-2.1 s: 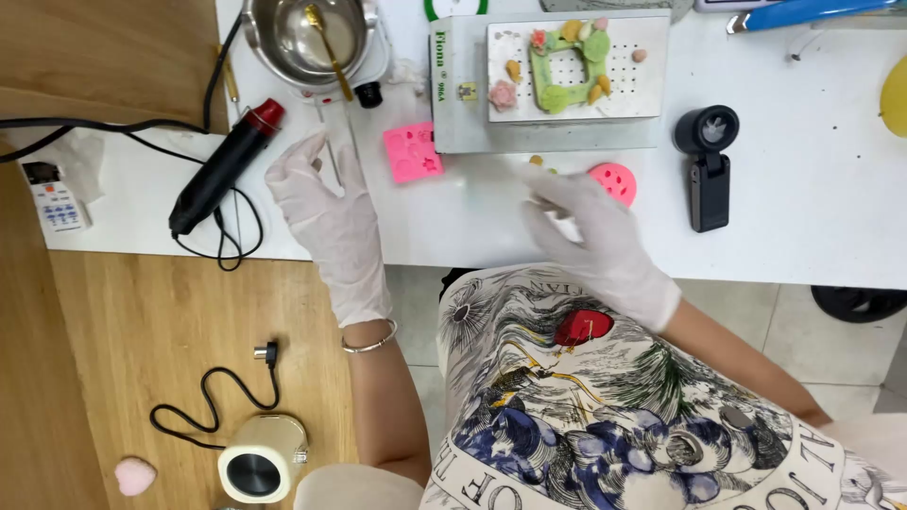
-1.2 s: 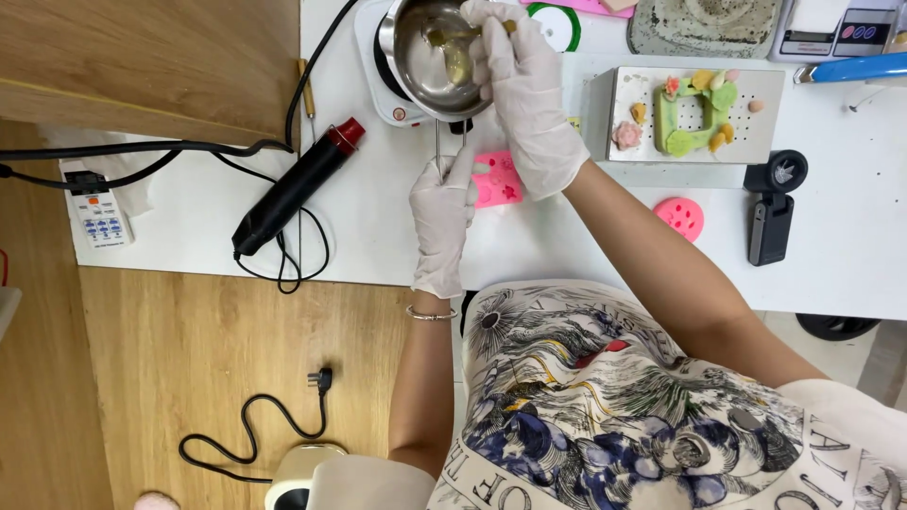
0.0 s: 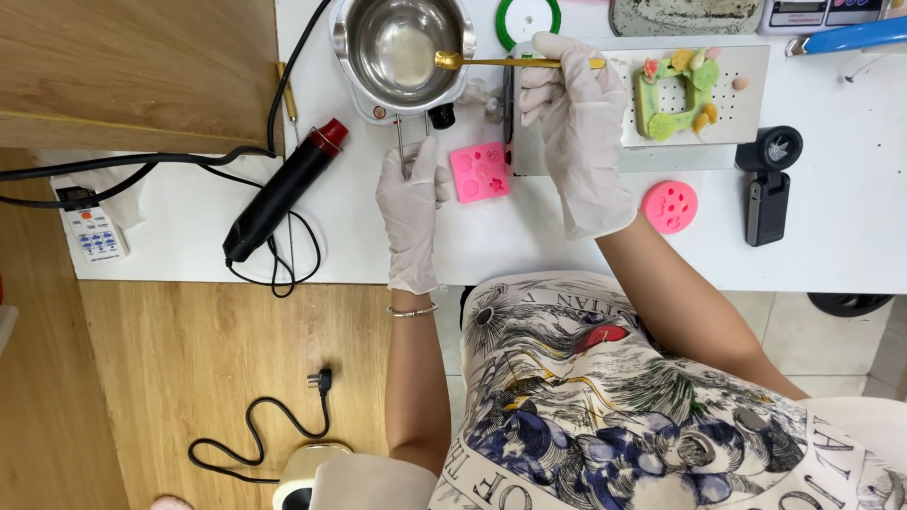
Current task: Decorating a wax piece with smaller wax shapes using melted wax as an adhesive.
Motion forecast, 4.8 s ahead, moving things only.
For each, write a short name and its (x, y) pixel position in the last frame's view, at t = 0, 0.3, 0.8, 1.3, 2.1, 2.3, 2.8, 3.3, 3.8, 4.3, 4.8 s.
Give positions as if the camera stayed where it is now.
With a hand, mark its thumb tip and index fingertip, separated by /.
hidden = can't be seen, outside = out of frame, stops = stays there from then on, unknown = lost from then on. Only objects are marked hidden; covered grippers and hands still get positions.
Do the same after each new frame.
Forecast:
long gold spoon: (516, 62) (652, 58) outside outside outside outside (900, 146) outside outside outside outside
steel melting pot with wire handle: (402, 48) (441, 47) stops
round green wax leaf: (660, 126) (687, 126) (729, 126) (767, 126) (797, 126) (787, 125) (769, 128) (692, 105) (698, 106) (705, 107) hidden
left hand: (433, 143)/(433, 155) (508, 150)/(475, 121) (658, 152)/(690, 105) (688, 126)/(692, 112) (699, 127)/(710, 107) (693, 123)/(702, 106) (682, 128)/(688, 110) (636, 116)/(637, 96) (613, 139)/(647, 100) (630, 136)/(639, 100) (640, 130)/(634, 106)
right hand: (579, 49)/(543, 43) (738, 63)/(690, 54) outside outside outside outside outside/(903, 181) outside outside outside outside

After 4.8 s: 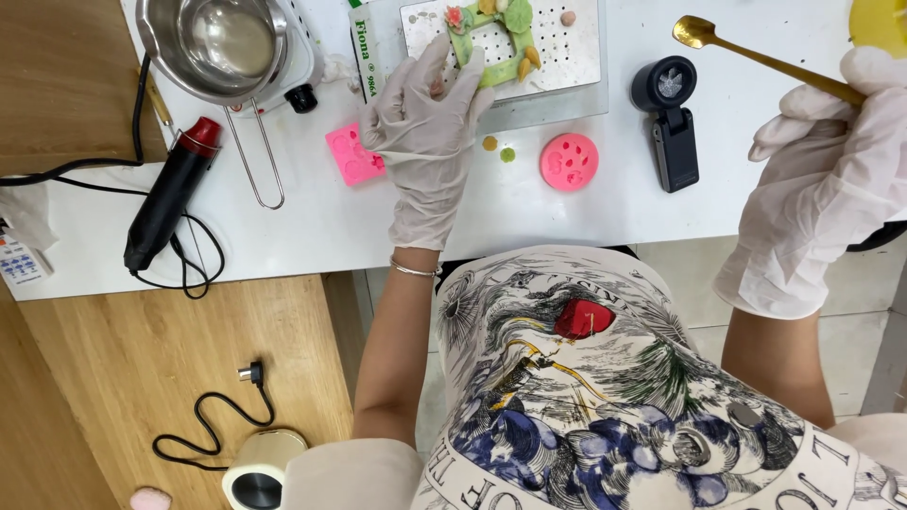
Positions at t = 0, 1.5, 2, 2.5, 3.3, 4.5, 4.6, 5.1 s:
long gold spoon: (791, 69) (609, 53) (296, 11) (320, 13) (797, 21) (710, 55) (713, 56) (715, 43)
round green wax leaf: hidden (461, 111) (461, 111) hidden hidden (562, 72) stops
left hand: (494, 91)/(477, 66) (364, 215)/(311, 186) (232, 280)/(193, 277) (246, 234)/(199, 224) (538, 97)/(562, 41) (534, 70)/(542, 40) (534, 70)/(542, 39) (530, 74)/(537, 49)
right hand: (874, 121)/(837, 89) (706, 58)/(666, 63) outside/(319, 12) outside (903, 33)/(859, 37) (815, 30)/(764, 65) (826, 40)/(771, 69) (827, 27)/(772, 54)

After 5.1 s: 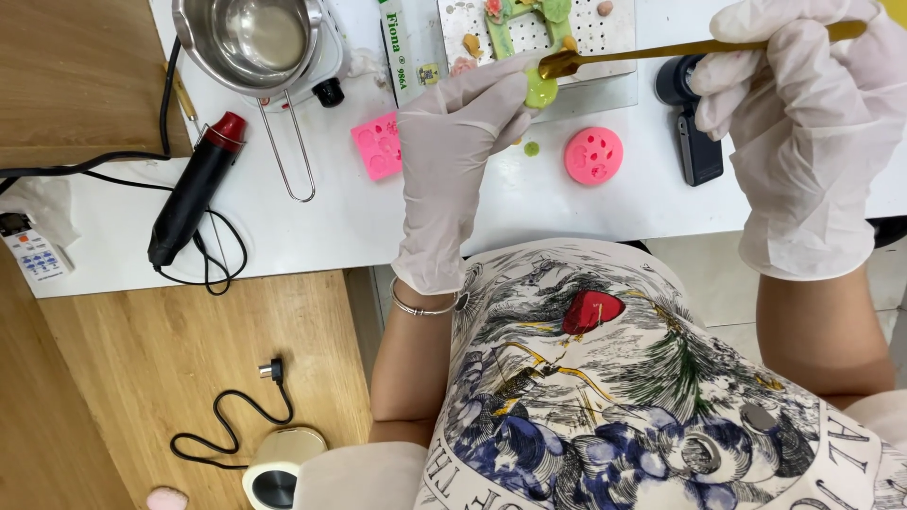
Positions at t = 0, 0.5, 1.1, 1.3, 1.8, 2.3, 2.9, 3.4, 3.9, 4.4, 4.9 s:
long gold spoon: (694, 48) (691, 51) (667, 67) (664, 73) (745, 61) (772, 52) (764, 65) (774, 69) (792, 76) (795, 73) (804, 73)
round green wax leaf: (540, 86) (535, 79) (530, 73) (529, 71) (509, 55) hidden hidden (501, 67) (506, 70) stops
left hand: (513, 82)/(520, 56) (508, 75)/(514, 51) (507, 68)/(510, 43) (504, 68)/(507, 43) (497, 62)/(491, 24) (496, 97)/(510, 50) (505, 78)/(501, 38) (510, 97)/(462, 33) (502, 65)/(405, 8) (504, 68)/(411, 10) (501, 67)/(407, 17)
right hand: (803, 31)/(750, 59) (799, 42)/(749, 70) (765, 54)/(718, 77) (757, 60)/(712, 82) (836, 83)/(803, 81) (867, 66)/(830, 74) (858, 82)/(820, 86) (860, 101)/(829, 92) (881, 103)/(841, 99) (882, 108)/(847, 100) (891, 111)/(853, 103)

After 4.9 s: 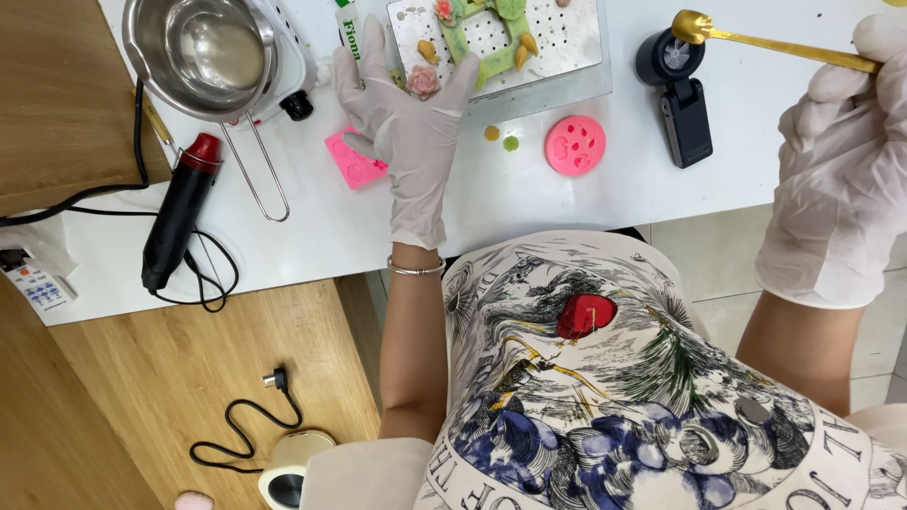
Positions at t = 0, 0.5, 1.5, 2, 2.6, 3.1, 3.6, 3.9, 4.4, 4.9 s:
long gold spoon: (796, 50) (793, 55) (781, 61) (604, 74) (580, 75) (578, 96) (583, 107) (639, 114) (715, 95) (507, 204)
left hand: (474, 67)/(372, 25) (473, 62)/(368, 23) (475, 68)/(372, 21) (467, 112)/(446, 83) (478, 109)/(468, 87) (483, 101)/(475, 87) (482, 102)/(478, 108) (500, 105)/(483, 75) (509, 108)/(487, 75) (556, 223)/(589, 202)
right hand: (893, 86)/(850, 79) (890, 91)/(852, 79) (882, 84)/(842, 79) (688, 61)/(644, 64) (643, 69)/(610, 70) (636, 96)/(610, 95) (639, 102)/(610, 105) (708, 101)/(674, 111) (805, 87)/(759, 100) (580, 246)/(582, 233)

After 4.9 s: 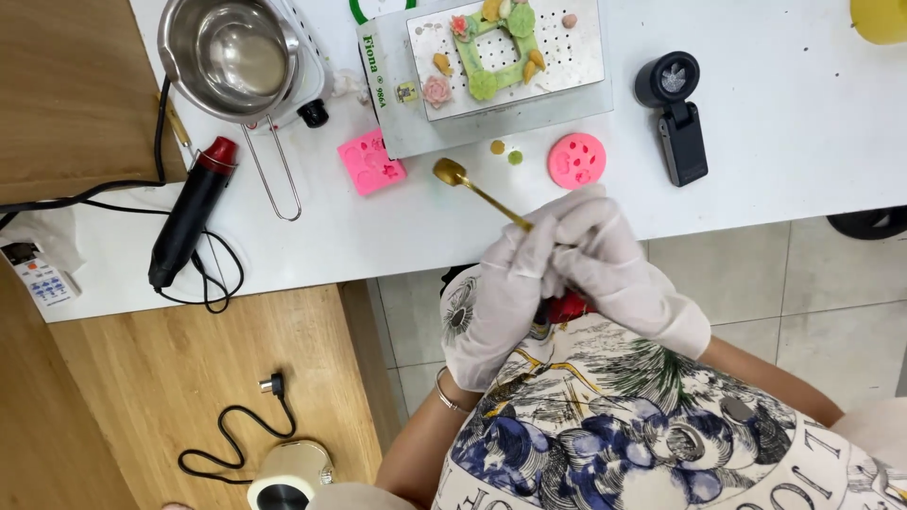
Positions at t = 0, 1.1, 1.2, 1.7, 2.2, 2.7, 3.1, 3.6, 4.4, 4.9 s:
long gold spoon: (503, 210) (374, 244) (369, 247) (374, 241) (454, 124) (457, 122) (467, 118) (476, 115) (455, 111) (465, 112)
round green wax leaf: (482, 86) (482, 86) (482, 86) (482, 86) (482, 86) (497, 105) (497, 104) (501, 102) (497, 107) (496, 111)
black handheld fan: (675, 112) (687, 52) (651, 48) (663, 104) (677, 84) (635, 80) (638, 73) (643, 68) (559, 65) (554, 70)
left hand: (549, 227)/(580, 210) (409, 243)/(440, 217) (404, 246)/(435, 220) (407, 240)/(440, 218) (481, 144)/(473, 93) (481, 136)/(489, 102) (485, 136)/(486, 99) (491, 136)/(488, 93) (483, 134)/(485, 97) (485, 136)/(482, 100)
right hand: (572, 249)/(573, 237) (669, 88)/(700, 34) (654, 76)/(680, 15) (688, 127)/(630, 65) (677, 88)/(672, 45) (641, 118)/(656, 44) (634, 116)/(651, 39) (640, 107)/(661, 40) (581, 117)/(585, 61) (580, 120)/(577, 61)

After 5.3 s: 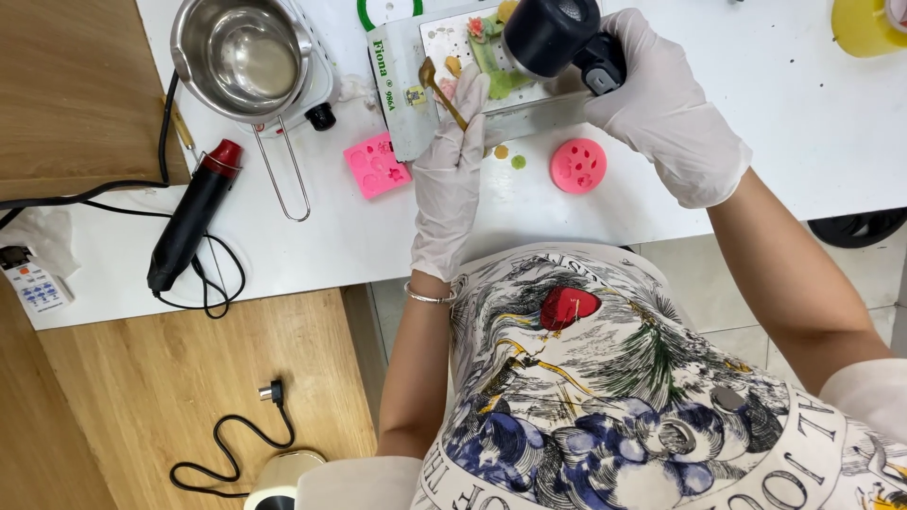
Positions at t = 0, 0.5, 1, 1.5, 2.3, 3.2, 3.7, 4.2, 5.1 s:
long gold spoon: (451, 109) (401, 198) (383, 227) (389, 223) (399, 211) (435, 171) (487, 169) (502, 177) (497, 180)
black handheld fan: (574, 45) (560, 49) (557, 39) (555, 38) (570, 39) (658, 62) (644, 72) (711, 105) (671, 124)
left hand: (480, 120)/(482, 78) (437, 203)/(436, 164) (417, 231)/(415, 196) (420, 231)/(421, 198) (431, 222)/(435, 191) (460, 185)/(480, 188) (518, 184)/(489, 174) (513, 180)/(488, 172) (507, 184)/(493, 178)
right hand: (585, 103)/(593, 45) (604, 92)/outside (603, 64)/(598, 43) (599, 59)/(604, 47) (613, 55)/(618, 54) (661, 100)/(682, 38) (635, 114)/(655, 66) (683, 143)/(708, 96) (653, 140)/(680, 121)

